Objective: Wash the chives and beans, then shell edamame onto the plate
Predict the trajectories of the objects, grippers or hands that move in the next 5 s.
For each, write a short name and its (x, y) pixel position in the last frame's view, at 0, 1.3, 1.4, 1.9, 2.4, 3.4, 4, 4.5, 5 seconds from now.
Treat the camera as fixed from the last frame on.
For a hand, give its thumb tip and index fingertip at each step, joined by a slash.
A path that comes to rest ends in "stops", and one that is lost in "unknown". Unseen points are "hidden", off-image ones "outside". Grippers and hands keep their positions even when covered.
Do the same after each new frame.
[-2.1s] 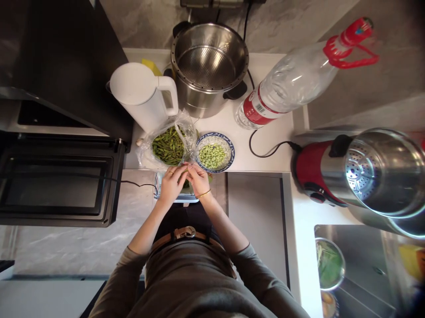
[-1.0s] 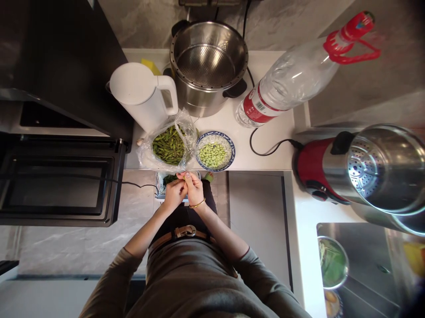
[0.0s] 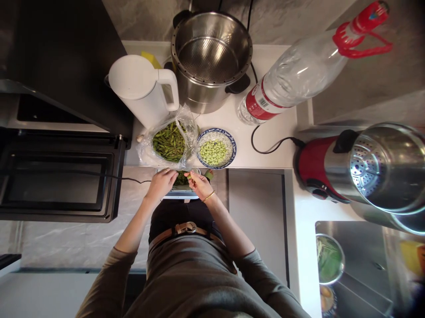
green edamame pod: hidden hidden hidden hidden hidden (165, 144) (187, 170) (190, 172) (188, 176)
left hand: (175, 173)/(176, 176) (180, 176)/(181, 180) (181, 177)/(180, 181) (179, 176)/(178, 181) (179, 180)/(176, 184) (168, 145)/(168, 141) (184, 174)/(183, 173) (189, 174)/(191, 178) (187, 172)/(179, 185)
right hand: (190, 171)/(185, 177) (181, 179)/(181, 179) (182, 180)/(182, 179) (180, 179)/(180, 172) (195, 167)/(194, 166) (191, 166)/(188, 165) (190, 166)/(186, 170) (195, 168)/(188, 171) (190, 169)/(184, 172)

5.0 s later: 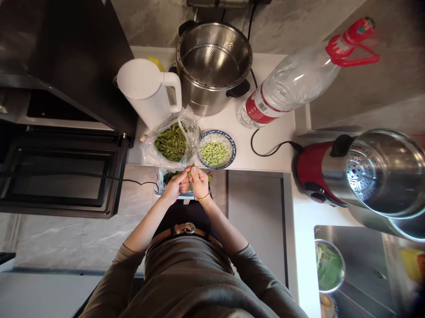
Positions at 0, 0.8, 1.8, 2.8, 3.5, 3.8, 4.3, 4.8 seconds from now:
green edamame pod: (189, 174) (185, 174) (180, 166) (182, 165) (181, 166) (181, 166) (177, 165) (168, 163)
left hand: (188, 170)/(181, 183) (179, 172)/(178, 186) (171, 160)/(172, 175) (178, 163)/(178, 172) (180, 167)/(177, 171) (178, 170)/(178, 169) (174, 164)/(178, 169) (165, 161)/(172, 165)
right hand: (192, 167)/(186, 171) (189, 169)/(188, 174) (186, 163)/(182, 164) (184, 162)/(180, 164) (180, 165)/(178, 164) (180, 169)/(178, 163) (184, 165)/(182, 159) (180, 156)/(180, 156)

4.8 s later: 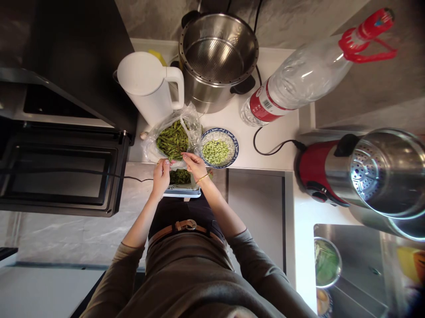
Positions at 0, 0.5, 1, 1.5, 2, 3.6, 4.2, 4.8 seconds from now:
green edamame pod: (170, 162) (179, 162) (183, 165) (186, 169) (179, 175) hidden hidden hidden
left hand: (167, 160)/(174, 164) (176, 161)/(180, 171) (183, 166)/(182, 174) (184, 168)/(181, 177) (181, 175)/(176, 186) (172, 150)/(174, 146) unknown
right hand: (182, 154)/(181, 154) (182, 162)/(180, 164) (186, 160)/(182, 166) (184, 159)/(183, 165) (208, 151)/(197, 153) (184, 160)/(184, 153) (183, 163)/(181, 159) (197, 158)/(195, 158)

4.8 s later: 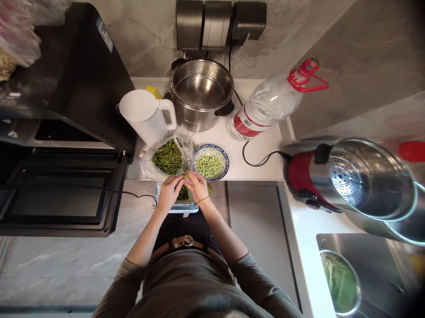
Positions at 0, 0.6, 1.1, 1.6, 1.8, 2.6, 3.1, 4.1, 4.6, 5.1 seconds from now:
green edamame pod: (186, 176) (185, 180) (184, 181) (182, 188) (181, 189) (180, 190) (183, 191) hidden hidden hidden
left hand: (183, 181)/(184, 176) (183, 185)/(185, 189) (185, 185)/(182, 193) (181, 189)/(177, 196) (179, 187)/(175, 195) (179, 185)/(177, 194) (180, 190)/(181, 192) (164, 163)/(168, 160) (166, 162)/(167, 159) (169, 169)/(170, 166)
right hand: (189, 173)/(188, 173) (188, 178)/(187, 176) (185, 180)/(185, 176) (183, 185)/(183, 184) (182, 186)/(183, 188) (182, 191)/(181, 191) (182, 195)/(183, 192) (204, 168)/(202, 164) (196, 170)/(194, 167) (199, 178)/(197, 176)

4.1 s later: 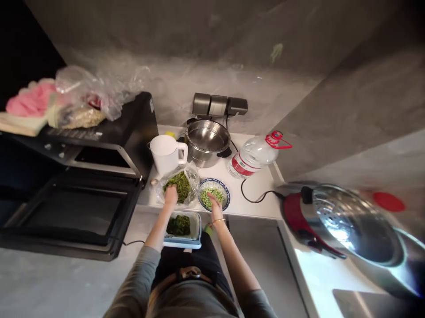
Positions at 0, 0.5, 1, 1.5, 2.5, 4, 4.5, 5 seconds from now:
green edamame pod: hidden hidden hidden (174, 196) (189, 197) (196, 214) (196, 214) (191, 212)
left hand: (173, 190)/(176, 188) (174, 189)/(175, 187) (176, 196)/(177, 194) (175, 194)/(174, 194) (186, 198)/(187, 195) (195, 212)/(194, 226) (195, 213)/(192, 228) (190, 216)/(190, 218)
right hand: (209, 197)/(207, 194) (202, 198)/(200, 196) (205, 206)/(203, 204) (205, 206)/(204, 205) (195, 198)/(194, 197) (198, 208)/(195, 208) (199, 205)/(197, 204) (194, 210)/(192, 211)

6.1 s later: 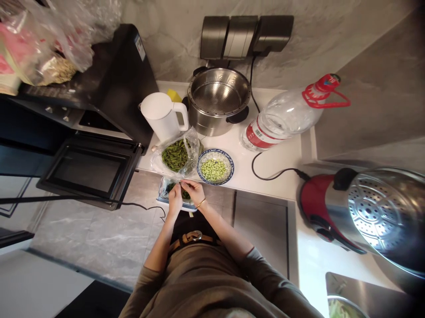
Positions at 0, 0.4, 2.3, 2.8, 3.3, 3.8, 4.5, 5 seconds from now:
green edamame pod: (180, 183) (181, 184) (192, 180) (191, 180) (183, 179) hidden hidden hidden
left hand: (178, 183)/(184, 188) (178, 184)/(182, 189) (192, 183)/(194, 187) (190, 184)/(192, 188) (182, 182)/(183, 189) (188, 188)/(189, 184) (187, 180)/(190, 179) (185, 181)/(188, 177)
right hand: (181, 184)/(181, 181) (182, 186)/(181, 182) (190, 180)/(192, 181) (188, 179)/(189, 180) (191, 176)/(188, 174) (197, 169)/(188, 170) (190, 180)/(190, 183) (191, 177)/(190, 182)

